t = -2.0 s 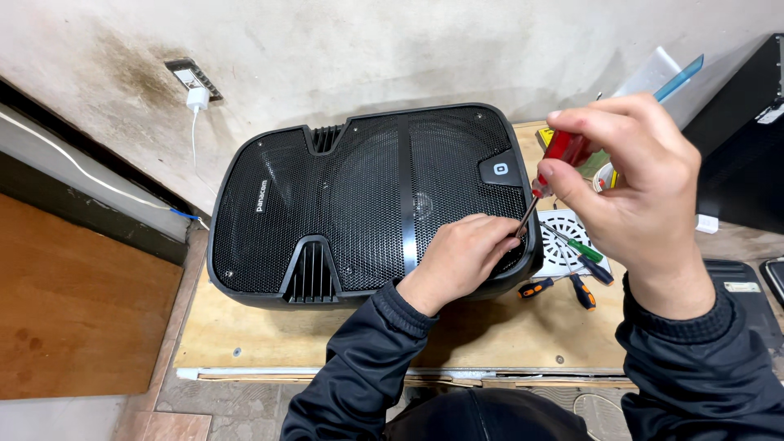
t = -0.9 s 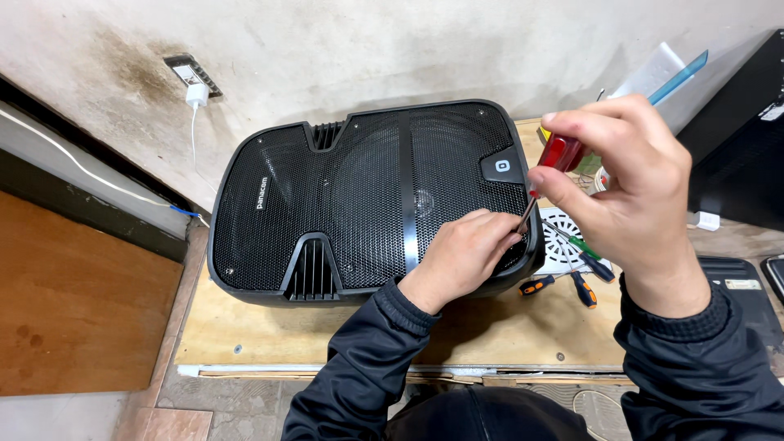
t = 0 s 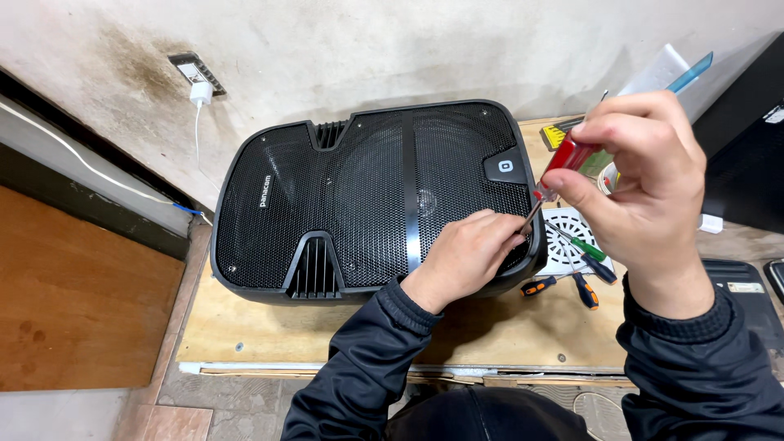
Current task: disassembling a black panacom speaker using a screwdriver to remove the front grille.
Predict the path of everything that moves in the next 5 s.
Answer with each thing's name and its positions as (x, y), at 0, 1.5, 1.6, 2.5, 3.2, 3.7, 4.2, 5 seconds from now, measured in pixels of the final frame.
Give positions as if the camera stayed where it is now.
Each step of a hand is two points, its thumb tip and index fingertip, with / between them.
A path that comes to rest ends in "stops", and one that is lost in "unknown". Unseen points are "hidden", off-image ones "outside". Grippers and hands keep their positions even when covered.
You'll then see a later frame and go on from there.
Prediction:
red-handled screwdriver: (556, 172) (567, 172) (563, 174) (555, 177) (548, 168) (538, 170) (539, 165) (544, 170)
right hand: (549, 172)/(585, 130) (554, 156)/(592, 132) (551, 160)/(578, 136) (561, 178)/(589, 139) (542, 169)/(567, 125) (548, 172)/(549, 128) (523, 177)/(547, 115) (533, 177)/(558, 122)

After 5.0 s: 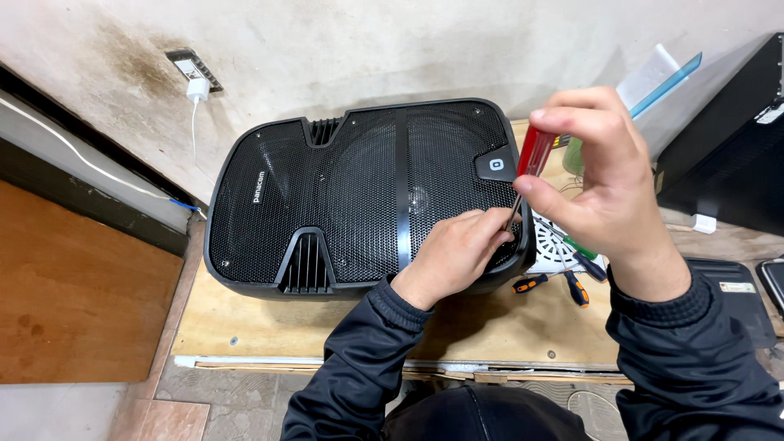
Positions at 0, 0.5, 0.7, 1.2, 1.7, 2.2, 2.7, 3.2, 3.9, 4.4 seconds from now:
red-handled screwdriver: (529, 165) (535, 159) (539, 157) (539, 165) (534, 156) (538, 157) (534, 148) (540, 164) (525, 166) (550, 176)
left hand: (507, 235)/(511, 218) (507, 235)/(506, 224) (506, 234)/(506, 223) (506, 235)/(507, 227) (507, 234)/(501, 229) (508, 234)/(503, 228) (509, 233)/(499, 227) (508, 234)/(501, 231) stops
right hand: (519, 173)/(543, 118) (525, 152)/(547, 113) (539, 152)/(550, 107) (531, 163)/(548, 120) (528, 152)/(541, 103) (524, 154)/(540, 118) (529, 144)/(557, 89) (517, 156)/(556, 110) (522, 169)/(524, 110) (593, 157)/(506, 159)

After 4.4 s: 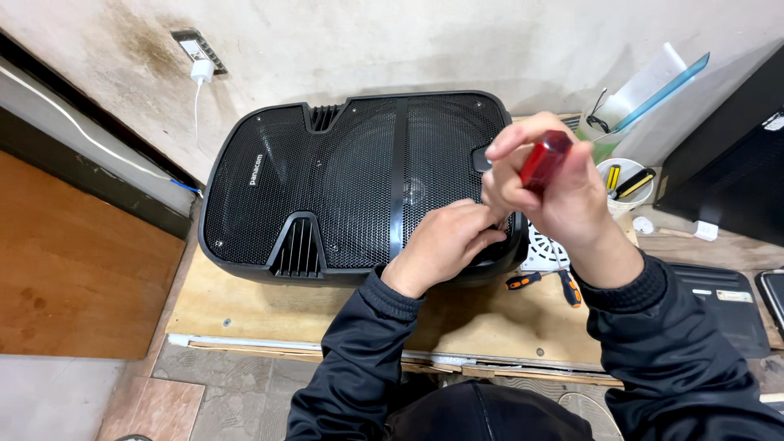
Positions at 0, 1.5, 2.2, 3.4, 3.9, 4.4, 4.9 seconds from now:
red-handled screwdriver: (537, 169) (528, 164) (523, 170) (514, 152) (521, 140) (516, 145) (511, 151)
right hand: (578, 151)/(495, 151) (567, 132)/(524, 133) (546, 132)/(520, 130) (524, 123)/(516, 95) (508, 121)/(520, 93) (528, 133)/(515, 98) (497, 142)/(505, 109)

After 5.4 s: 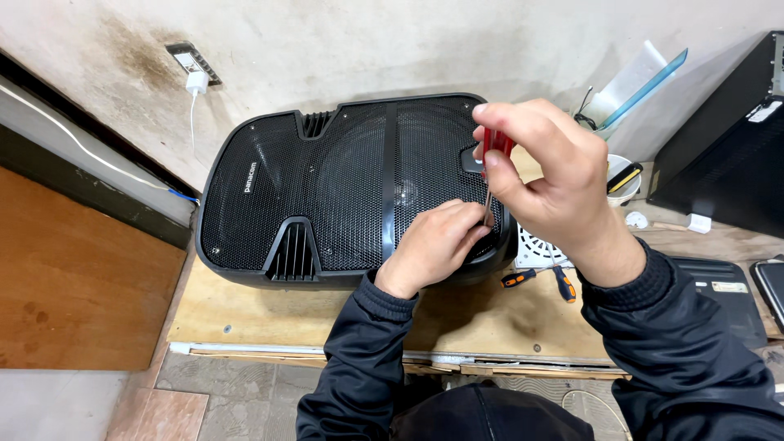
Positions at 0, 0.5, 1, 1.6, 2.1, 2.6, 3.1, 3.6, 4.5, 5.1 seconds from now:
red-handled screwdriver: (494, 154) (492, 148) (487, 152) (491, 144) (494, 147) (505, 146) (504, 142) (503, 152) (500, 148) (501, 137)
right hand: (490, 142)/(482, 113) (480, 140)/(487, 104) (493, 138)/(484, 110) (478, 138)/(493, 102) (501, 142)/(494, 107) (479, 152)/(509, 113) (491, 138)/(501, 103) (511, 139)/(499, 102) (502, 138)/(502, 105) (491, 136)/(506, 85)

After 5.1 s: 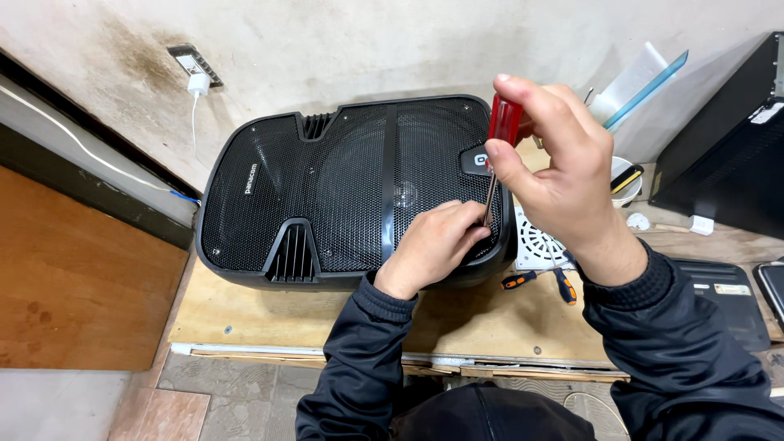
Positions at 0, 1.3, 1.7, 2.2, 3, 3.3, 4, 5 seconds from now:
red-handled screwdriver: (500, 137) (516, 136) (570, 127) (575, 152) (517, 130) (501, 128) (489, 137) (257, 162)
small dark screw: hidden hidden (471, 206) hidden hidden hidden hidden (347, 293)
left hand: (485, 230)/(477, 225) (482, 234)/(487, 212) (469, 216)/(473, 204) (299, 321)/(299, 322) (397, 318)/(397, 310) (397, 320)/(395, 304) (397, 323)/(392, 312) (275, 317)/(281, 307)
right hand: (489, 136)/(504, 85) (497, 142)/(545, 75) (552, 136)/(620, 72) (575, 153)/(566, 123) (505, 132)/(541, 71) (494, 134)/(519, 69) (485, 147)/(509, 86) (261, 162)/(254, 113)

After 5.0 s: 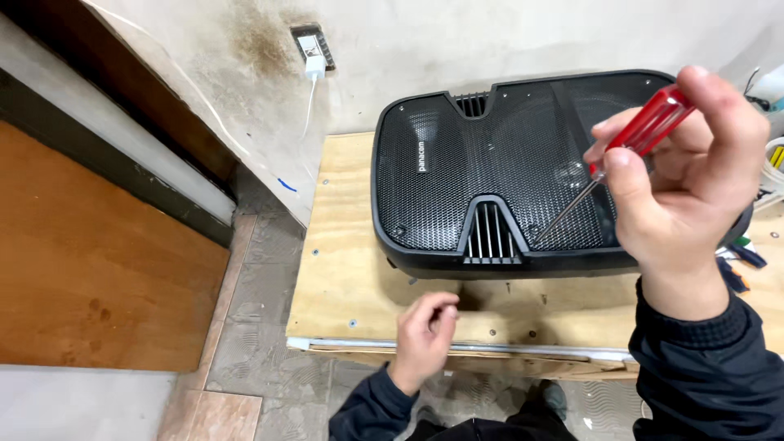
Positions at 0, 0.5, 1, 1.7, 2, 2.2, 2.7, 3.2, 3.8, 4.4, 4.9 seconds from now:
red-handled screwdriver: (625, 145) (427, 156) (430, 143) (430, 145) (431, 143) (424, 145) (434, 155) (415, 160) (404, 159) (414, 167) (409, 171)
left hand: (454, 308)/(457, 299) (428, 216)/(439, 209) (431, 214)/(435, 219) (432, 216)/(434, 222) (432, 217)/(434, 222) (433, 218)/(433, 224) (429, 219)/(431, 226) (427, 221)/(426, 227) (427, 224)/(432, 229) stops
right hand: (613, 146)/(686, 85) (424, 163)/(445, 106) (428, 147)/(446, 88) (427, 148)/(443, 90) (427, 147)/(442, 87) (421, 149)/(432, 89) (434, 147)/(445, 107) (413, 145)/(417, 117) (411, 145)/(411, 119) (408, 150)/(411, 123) (406, 154)/(400, 123)

